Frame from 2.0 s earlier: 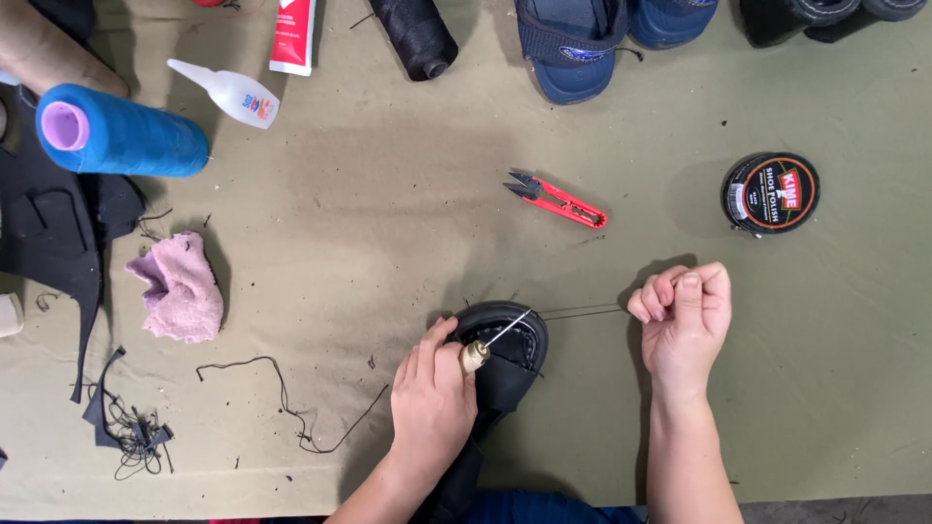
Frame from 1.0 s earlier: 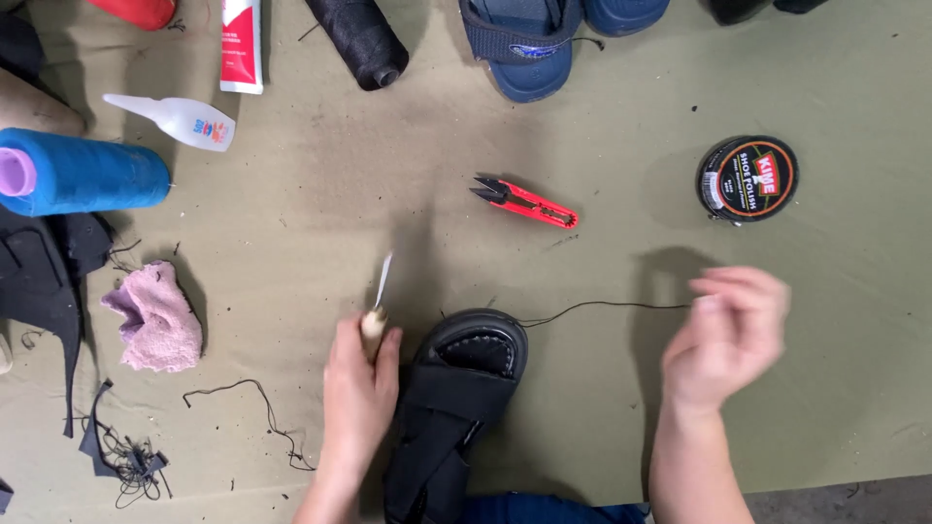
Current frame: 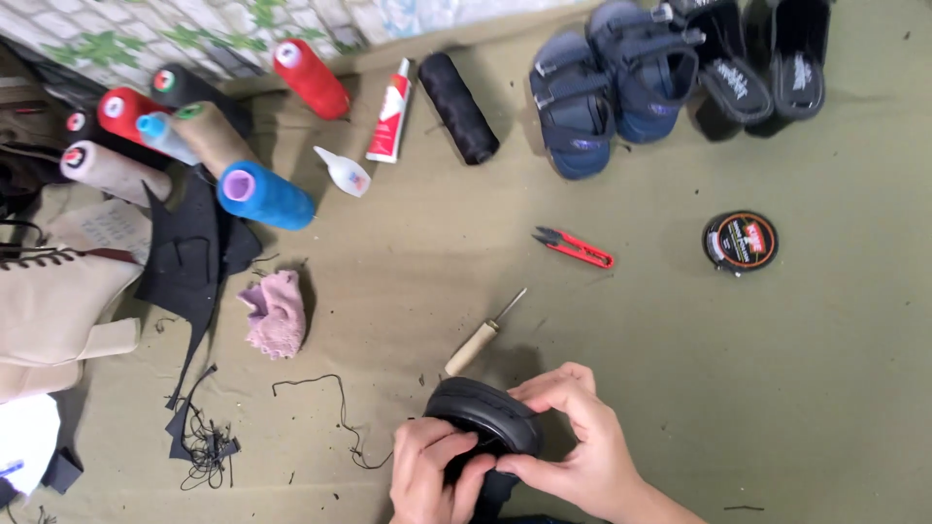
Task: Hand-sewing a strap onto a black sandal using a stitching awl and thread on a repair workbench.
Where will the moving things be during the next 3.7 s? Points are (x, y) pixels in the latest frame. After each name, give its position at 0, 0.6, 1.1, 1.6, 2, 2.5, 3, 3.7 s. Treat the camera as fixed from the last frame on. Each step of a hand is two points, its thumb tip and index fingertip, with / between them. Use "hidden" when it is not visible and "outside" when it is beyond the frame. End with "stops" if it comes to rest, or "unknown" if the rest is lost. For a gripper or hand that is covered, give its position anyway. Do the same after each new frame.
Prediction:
black sandal: (485, 434) (479, 457) (494, 450) (528, 421) (531, 409) (524, 420) (516, 419) (485, 428)
black stitching thread: hidden (534, 435) hidden hidden hidden hidden (602, 356) (602, 356)
left hand: (487, 456)/(472, 439) (476, 485)/(476, 485) (485, 458)/(475, 456) (515, 411)/(504, 417) (515, 399)/(505, 407) (523, 386)/(515, 394) (497, 368)/(499, 384) (459, 454)/(460, 442)
right hand: (499, 464)/(524, 415) (502, 492)/(520, 440) (499, 461)/(560, 456) (522, 443)/(577, 454) (526, 427)/(583, 442) (562, 420)/(591, 431) (931, 464)/(929, 485) (552, 384)/(559, 348)

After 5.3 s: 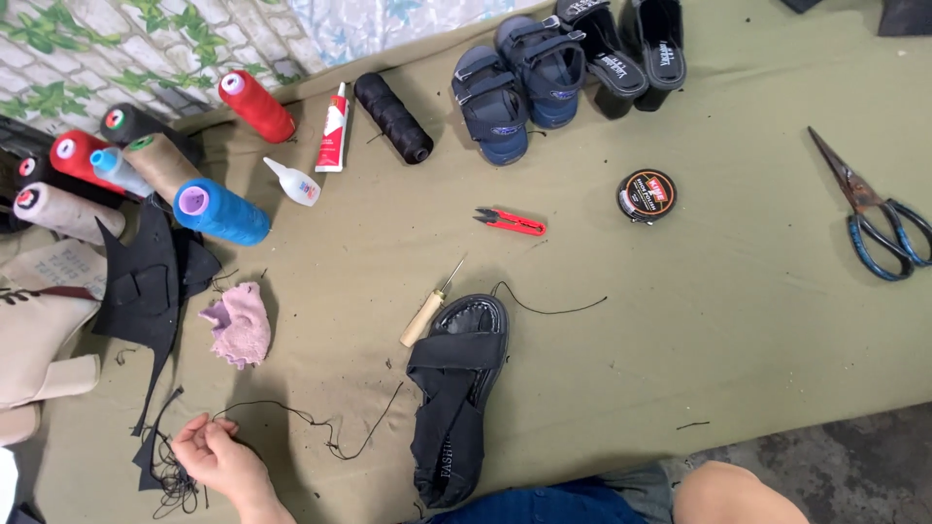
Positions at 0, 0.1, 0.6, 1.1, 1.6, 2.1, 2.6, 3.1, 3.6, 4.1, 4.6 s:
black sandal: (454, 393) (454, 393) (454, 393) (454, 393) (426, 302) (446, 281) (436, 296) (428, 298) (430, 307) (429, 306) (424, 301)
long loose black thread: (323, 424) (320, 422) (457, 373) (602, 320) stops
left hand: (210, 430)/(207, 421) (226, 418)/(222, 407) (423, 366)/(469, 366) (451, 292)/(456, 254) (421, 319)/(419, 303) (480, 374)/(478, 365) (485, 389)/(487, 377) (476, 371)/(482, 380) stops

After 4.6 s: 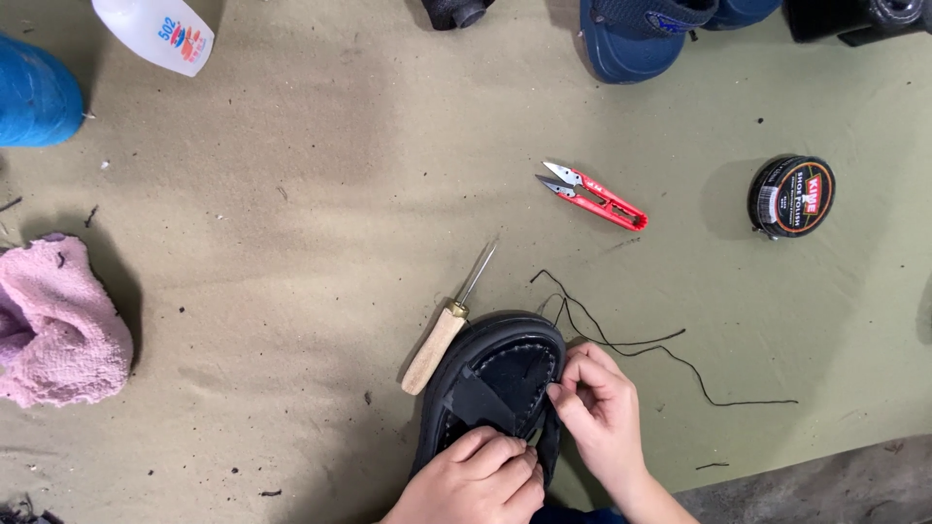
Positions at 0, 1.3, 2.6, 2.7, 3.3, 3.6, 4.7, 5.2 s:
black sandal: (488, 408) (501, 501) (514, 479) (505, 470) (493, 452) (494, 455) (499, 418) (494, 411)
wooden-handled stitching awl: (449, 323) (449, 323) (449, 323) (449, 323) (406, 343) (505, 463) (525, 432) (524, 428)
left hand: (529, 473)/(529, 473) (401, 513)/(382, 490) (460, 390)/(444, 334) (452, 389)/(444, 328) (408, 400)/(395, 344) (478, 515)/(487, 461) (505, 459)/(515, 429) (491, 449)/(512, 428)
right hand: (552, 387)/(573, 406) outside/(537, 422) (533, 462)/(540, 417) (526, 460)/(533, 421) (521, 457)/(530, 424) (521, 454)/(531, 418) (526, 448)/(538, 407) (528, 447)/(539, 405)

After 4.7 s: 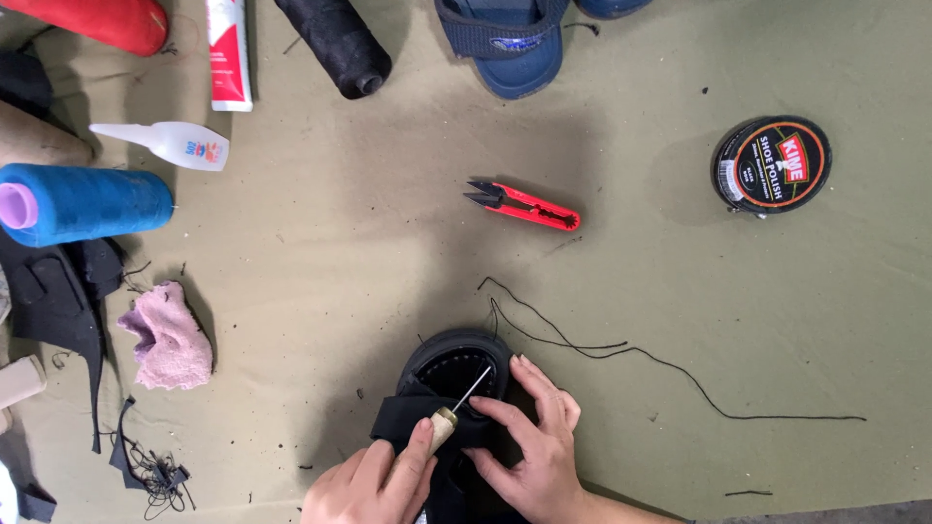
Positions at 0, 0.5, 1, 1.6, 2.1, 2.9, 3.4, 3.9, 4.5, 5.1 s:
black sandal: (449, 415) (443, 408) (448, 415) (455, 501) outside outside (465, 503) (482, 472) (513, 446) (509, 438)
wooden-handled stitching awl: (440, 424) (444, 421) (443, 419) (402, 507) outside outside (455, 511) (455, 469) (457, 449) (461, 450)
left hand: (426, 448)/(425, 419) (418, 438)/(429, 419) (419, 443)/(438, 422) (383, 520)/(375, 505) outside/(379, 523) outside outside/(440, 504) (448, 493)/(447, 459) (454, 464)/(450, 435) (459, 471)/(453, 440)
right hand: (470, 444)/(474, 406) (471, 443)/(474, 403) (473, 444)/(472, 404) outside/(481, 400) outside/(469, 466) outside/(482, 420) (500, 520)/(483, 401) (504, 475)/(484, 403) (522, 445)/(499, 371) (515, 441)/(496, 368)

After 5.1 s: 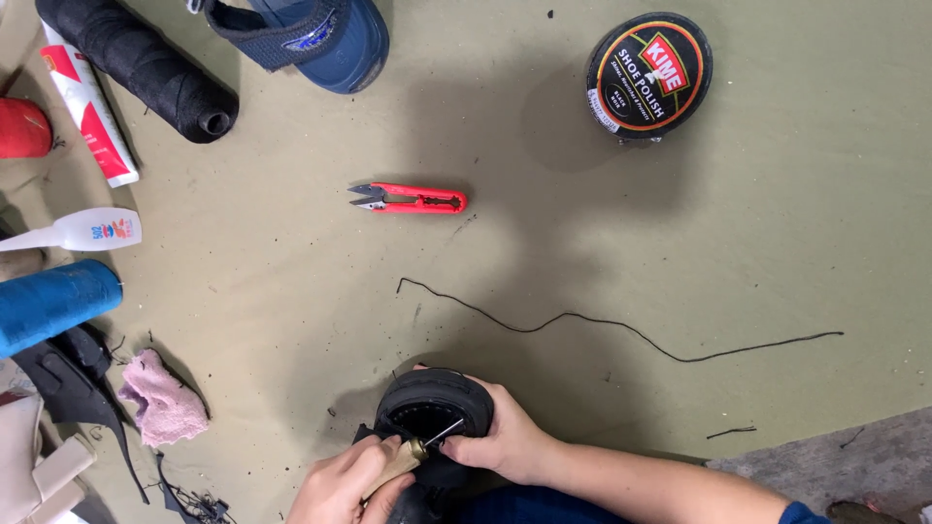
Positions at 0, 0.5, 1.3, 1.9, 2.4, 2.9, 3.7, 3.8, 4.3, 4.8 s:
black sandal: (434, 441) (431, 441) (432, 436) (374, 501) outside outside outside outside outside outside
wooden-handled stitching awl: (408, 456) (411, 455) (428, 444) (359, 478) outside outside (347, 489) (362, 488) (349, 481) (350, 476)
black stitching thread: (414, 385) (414, 385) (414, 385) (414, 385) (415, 411) (416, 444) (458, 373) (456, 373) (447, 386) (448, 382)
left hand: (409, 476)/(400, 447) (412, 474)/(404, 458) (430, 465)/(418, 452) (360, 508)/(357, 485) outside outside (338, 519)/(357, 489) (347, 511)/(369, 487) (333, 495)/(361, 490) (334, 490)/(363, 483)
right hand: (437, 444)/(415, 372) (436, 442)/(413, 373) (434, 444)/(412, 373) (489, 451)/(469, 421) (347, 501)/(349, 460) (416, 515)/(411, 513) (443, 398)/(441, 390) (439, 387)/(437, 376) (435, 417)/(432, 394) (436, 414)/(443, 389)

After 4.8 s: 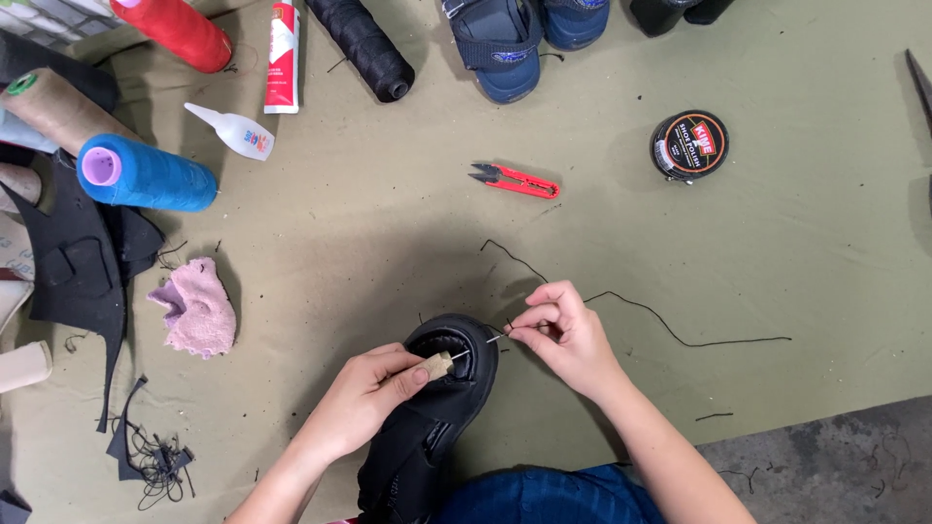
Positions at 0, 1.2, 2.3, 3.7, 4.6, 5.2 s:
black sandal: (425, 415) (452, 404) (471, 380) (460, 383) (451, 387) (471, 371)
wooden-handled stitching awl: (435, 365) (443, 356) (454, 330) (435, 372) (427, 387) (416, 389)
black stitching thread: (505, 330) (509, 321) (503, 277) hidden hidden hidden
left hand: (428, 367)/(437, 382) (427, 359)/(450, 364) (436, 341)/(466, 341) (416, 379)/(441, 417) (424, 410)/(418, 420) (410, 416)/(403, 425)
right hand: (514, 332)/(530, 307) (522, 330)/(529, 336) (489, 327)/(505, 294) (480, 343)/(483, 315) (473, 340)/(471, 308) (512, 317)/(512, 285)

